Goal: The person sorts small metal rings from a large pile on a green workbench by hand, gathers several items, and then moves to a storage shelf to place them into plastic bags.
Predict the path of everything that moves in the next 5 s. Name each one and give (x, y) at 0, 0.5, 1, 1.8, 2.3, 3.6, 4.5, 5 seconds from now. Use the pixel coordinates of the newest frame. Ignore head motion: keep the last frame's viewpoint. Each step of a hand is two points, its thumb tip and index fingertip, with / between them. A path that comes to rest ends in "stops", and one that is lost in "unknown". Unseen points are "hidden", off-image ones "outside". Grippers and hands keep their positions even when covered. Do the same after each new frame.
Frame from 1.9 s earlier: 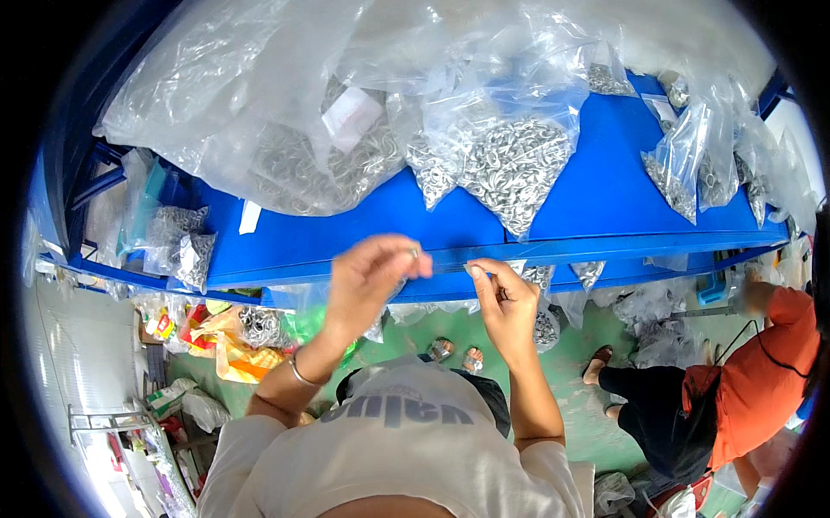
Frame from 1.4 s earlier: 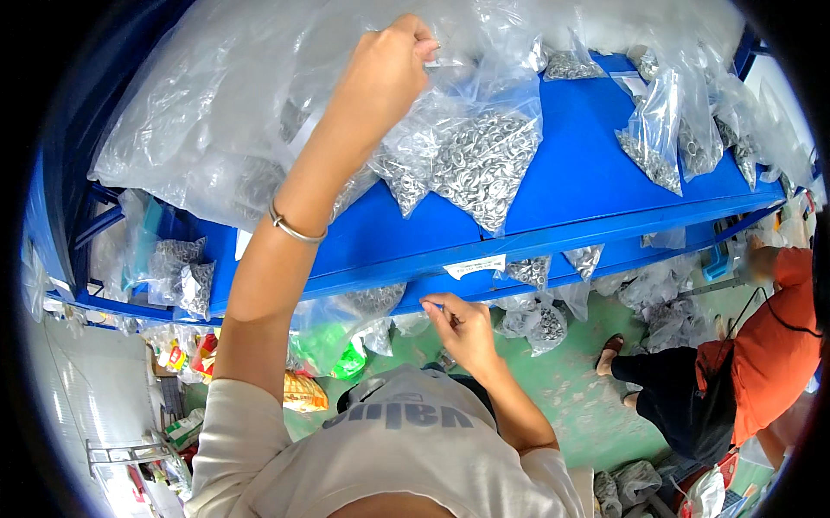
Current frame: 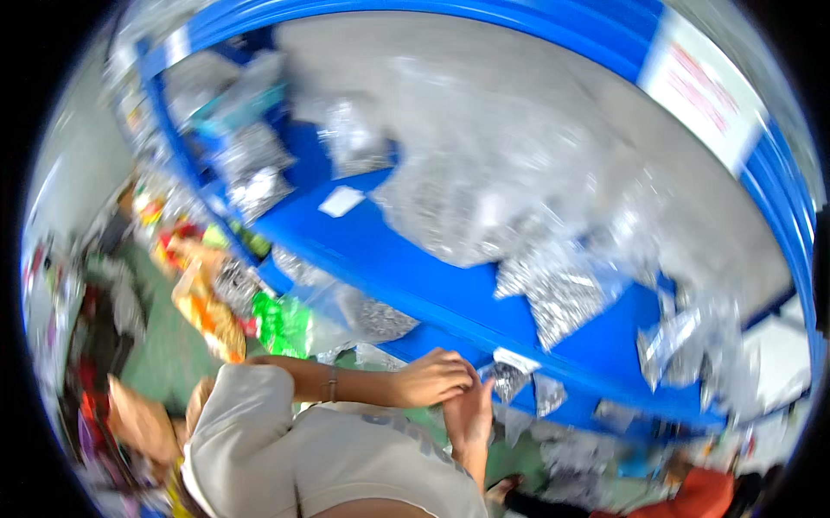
small silver metal ring: hidden hidden (411, 366) hidden hidden (257, 252) (247, 279) (243, 302)
left hand: (458, 397)/(464, 388) (439, 383)/(448, 372) (403, 363)/(410, 359) (343, 332)/(357, 338) (358, 366)/(373, 366) (255, 241)/(247, 222) (263, 231)/(253, 215) (247, 265)/(246, 256)
right hand: (493, 379)/(458, 359) (446, 381)/(443, 370) (411, 368)/(410, 374) (344, 347)/(348, 342) (357, 378)/(361, 372) (258, 265)/(258, 252) (249, 288)/(250, 279) (245, 310)/(245, 305)

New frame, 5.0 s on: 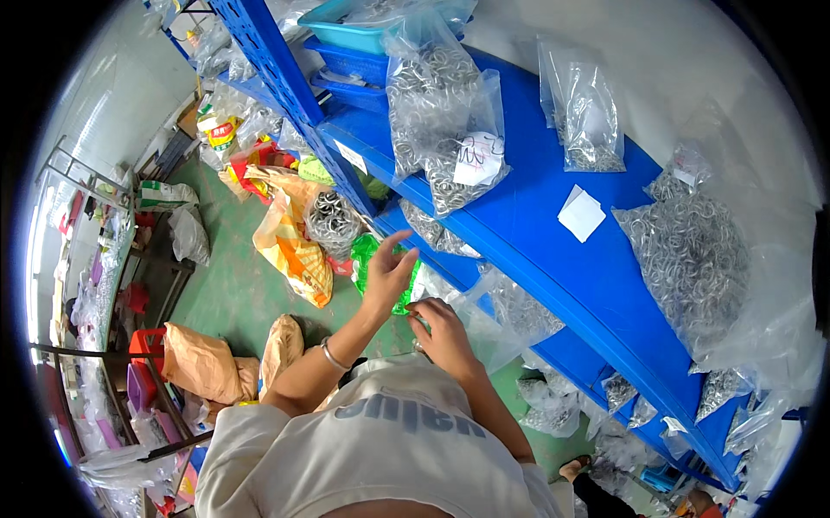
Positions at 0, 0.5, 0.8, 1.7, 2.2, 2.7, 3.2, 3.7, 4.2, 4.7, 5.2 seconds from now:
small silver metal ring: (407, 308) (388, 327) (388, 328) (279, 315) (255, 313) (262, 294) (278, 285) (272, 294) hidden hidden hidden
left hand: (416, 255)/(407, 235) (383, 317)/(394, 314) (386, 323)/(404, 323) (270, 318)/(286, 312) (248, 317)/(260, 310) (256, 295)/(266, 292) (274, 284)/(286, 279) (268, 291)/(280, 288) (239, 305)/(250, 302) (249, 301)/(259, 297) (264, 302)/(273, 300)
right hand: (411, 320)/(410, 311) (399, 338)/(396, 326) (392, 348)/(390, 334) (280, 319)/(281, 315) (255, 317)/(256, 313) (263, 297)/(267, 293) (277, 291)/(285, 288) (272, 302)/(277, 298) (242, 315)/(247, 312) (252, 313)/(253, 310) (268, 314)/(270, 311)

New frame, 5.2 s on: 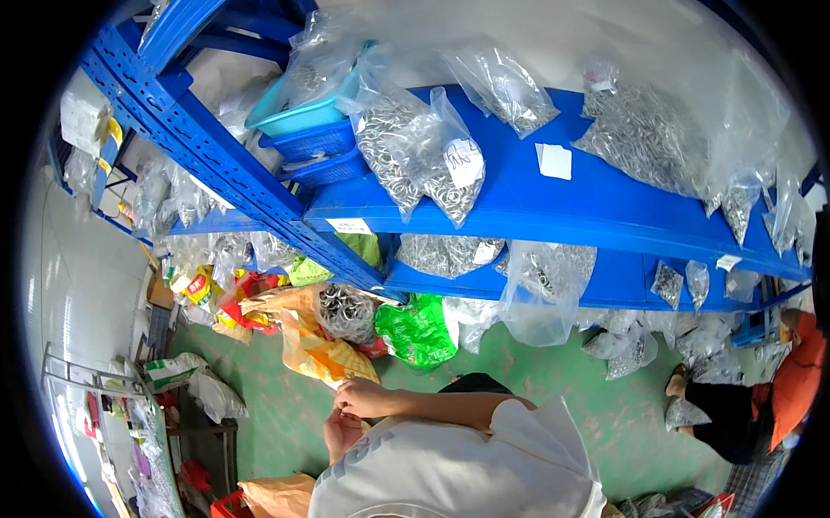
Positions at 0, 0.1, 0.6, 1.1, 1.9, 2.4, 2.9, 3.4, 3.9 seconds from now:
small silver metal ring: hidden hidden (338, 403) (375, 347) (467, 210) (465, 210) (389, 312) (338, 381) (302, 384)
left hand: (334, 404)/(341, 398) (335, 404)/(343, 397) (335, 408)/(341, 401) (345, 408)/(341, 398) (353, 414)/(348, 402) (351, 411)/(348, 403) (354, 408)/(350, 396) (337, 386)/(342, 372) (298, 390)/(307, 378)
right hand: (344, 412)/(345, 408) (346, 411)/(347, 407) (343, 406)/(340, 399) (341, 364)/(335, 348) (451, 225)/(472, 207) (453, 218)/(472, 205) (414, 273)/(417, 264) (345, 387)/(338, 382) (304, 394)/(302, 391)

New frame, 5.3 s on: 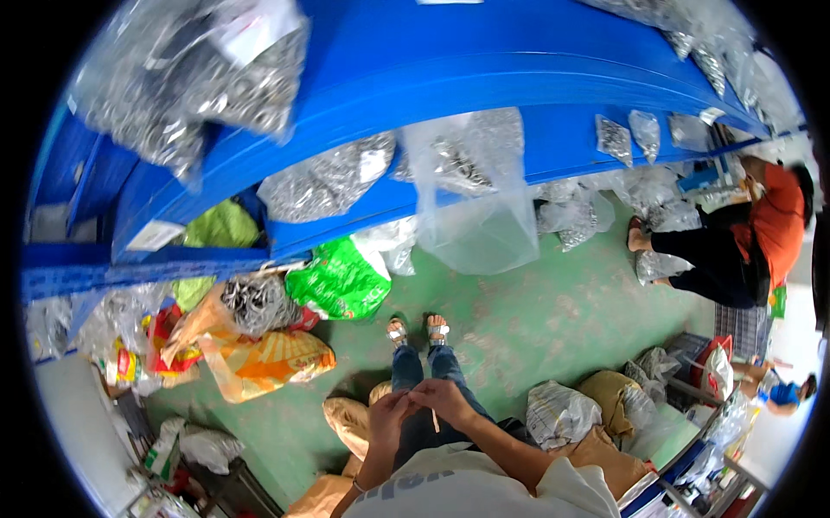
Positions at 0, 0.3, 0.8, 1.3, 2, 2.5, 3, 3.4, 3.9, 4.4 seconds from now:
small silver metal ring: (409, 395) (397, 387) (396, 379) (410, 385) (406, 402) (333, 433) (282, 463) hidden hidden hidden
left hand: (404, 397)/(408, 392) (395, 390)/(399, 386) (393, 383)/(398, 381) (408, 387)/(411, 387) (398, 405)/(407, 402) (329, 438)/(337, 433) (280, 470)/(284, 466) (257, 471)/(256, 464) (218, 426)/(223, 420) (216, 458)/(218, 452)
right hand: (412, 394)/(411, 396) (401, 389)/(400, 390) (398, 380)/(400, 382) (416, 384)/(414, 387) (408, 401)/(412, 403) (335, 432)/(344, 432) (282, 463)/(293, 467) (253, 468)/(263, 466) (208, 429)/(218, 428) (217, 452)/(223, 451)

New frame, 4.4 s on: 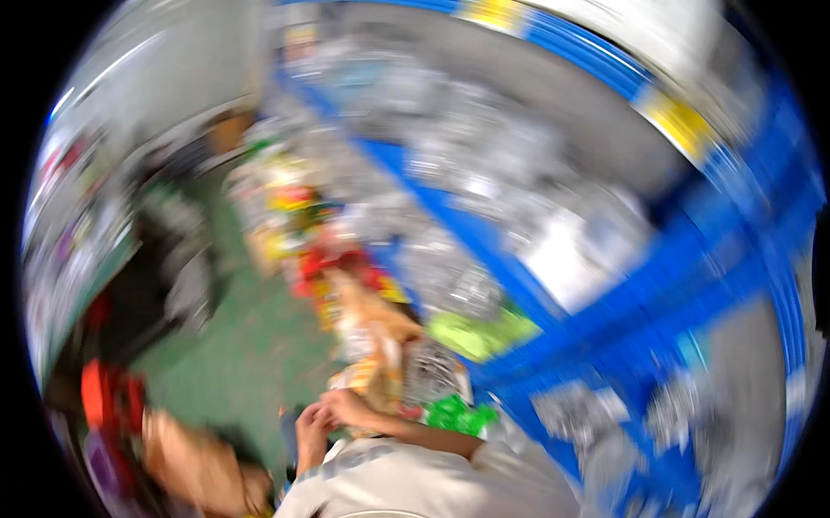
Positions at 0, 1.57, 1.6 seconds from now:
left hand: (318, 407)/(324, 407) (94, 335)/(96, 333) (93, 335)/(95, 333)
right hand: (322, 404)/(324, 410) (136, 249)/(137, 250) (136, 247)/(137, 248)

